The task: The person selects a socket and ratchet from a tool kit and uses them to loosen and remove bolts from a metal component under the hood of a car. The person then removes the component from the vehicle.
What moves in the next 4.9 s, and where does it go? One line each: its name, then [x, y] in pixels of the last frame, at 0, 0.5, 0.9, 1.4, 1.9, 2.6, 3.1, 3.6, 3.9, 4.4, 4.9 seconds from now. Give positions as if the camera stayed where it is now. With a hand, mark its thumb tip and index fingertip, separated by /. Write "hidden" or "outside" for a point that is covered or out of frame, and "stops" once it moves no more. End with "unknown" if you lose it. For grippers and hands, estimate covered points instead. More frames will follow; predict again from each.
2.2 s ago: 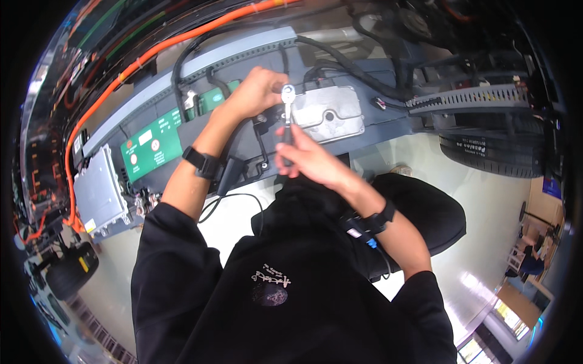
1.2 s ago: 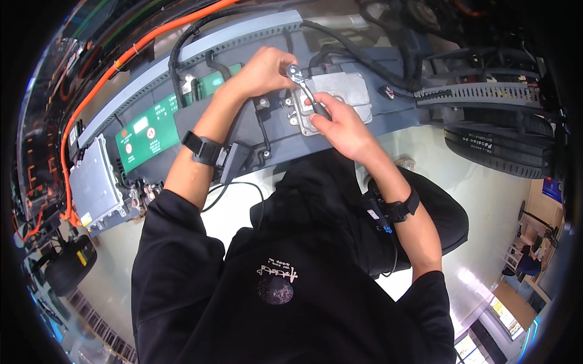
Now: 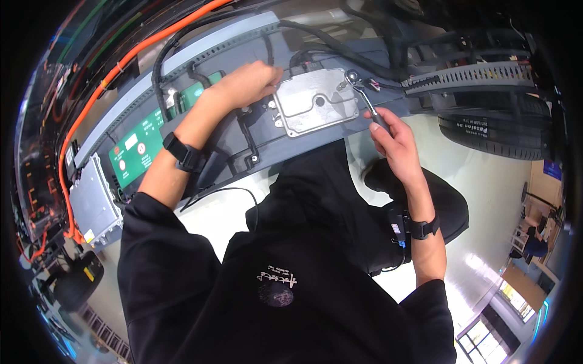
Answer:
chrome ratchet wrench with socket: [369, 103] [334, 93] [297, 84] [287, 101] [293, 94] [296, 89] [297, 88] [300, 89] [301, 85] [331, 81] [423, 162]
left hand: [272, 88]/[272, 82] [273, 74]/[284, 68] [278, 79]/[287, 75] [279, 84]/[290, 77] [280, 82]/[280, 76] [280, 80]/[283, 70] [283, 84]/[279, 74] [282, 82]/[282, 72] [278, 82]/[282, 75] [274, 80]/[280, 71] [286, 94]/[291, 54]
right hand: [370, 126]/[363, 117] [342, 119]/[332, 112] [301, 104]/[298, 103] [274, 120]/[277, 119] [287, 107]/[287, 113] [292, 108]/[295, 113] [297, 107]/[298, 112] [297, 109]/[297, 112] [299, 105]/[300, 110] [331, 106]/[328, 106] [414, 177]/[409, 175]

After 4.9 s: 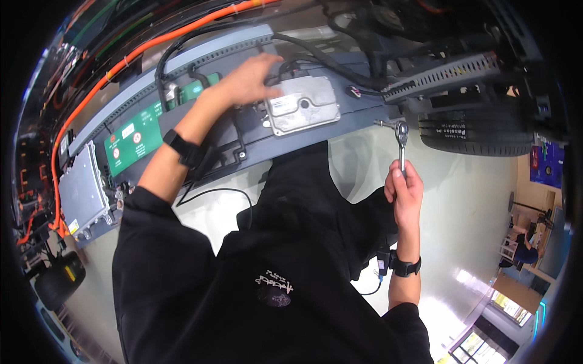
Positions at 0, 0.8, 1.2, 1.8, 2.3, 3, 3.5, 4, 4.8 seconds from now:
chrome ratchet wrench with socket: [402, 155] [394, 180] [387, 157] [364, 118] [325, 84] [328, 87] [358, 74] [346, 80] [344, 75]
left hand: [276, 97]/[284, 61] [280, 109]/[276, 83] [283, 111]/[275, 89] [292, 127]/[286, 102] [327, 178]/[323, 169] [354, 198]/[349, 175] [335, 147]/[328, 133] [294, 118]/[272, 81] [307, 122]/[305, 112]
right hand: [395, 168]/[390, 168] [394, 194]/[391, 194] [387, 167]/[383, 167] [356, 123]/[362, 131] [316, 103]/[316, 96] [317, 102]/[322, 96] [342, 82]/[338, 82] [335, 84]/[328, 78] [342, 76]/[334, 79]

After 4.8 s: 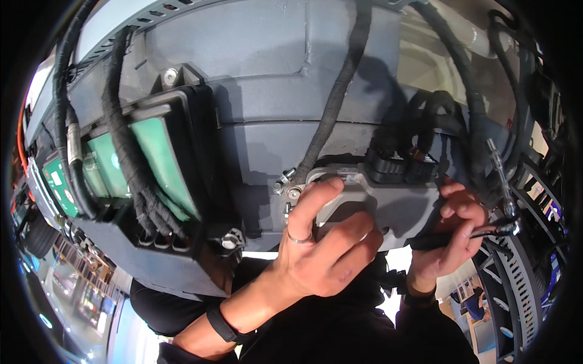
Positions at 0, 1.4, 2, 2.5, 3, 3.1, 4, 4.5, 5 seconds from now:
chrome ratchet wrench with socket: [474, 234] [474, 234] [456, 277] [406, 266] [386, 267] [387, 266] [376, 282] [392, 293] [400, 291]
left hand: [364, 238]/[372, 239] [360, 247]/[372, 260] [337, 265]/[344, 254] [332, 262]/[306, 219] [346, 249]/[315, 198] [346, 249]/[318, 198] [309, 228]/[280, 205] [277, 181]/[284, 162] [268, 210]/[271, 201]
right hand: [471, 229]/[457, 209] [473, 230]/[458, 228] [450, 270]/[435, 259] [396, 267]/[394, 261] [381, 268]/[384, 265] [382, 269]/[384, 264] [369, 286]/[377, 275] [385, 295]/[390, 289] [395, 293]/[400, 288]

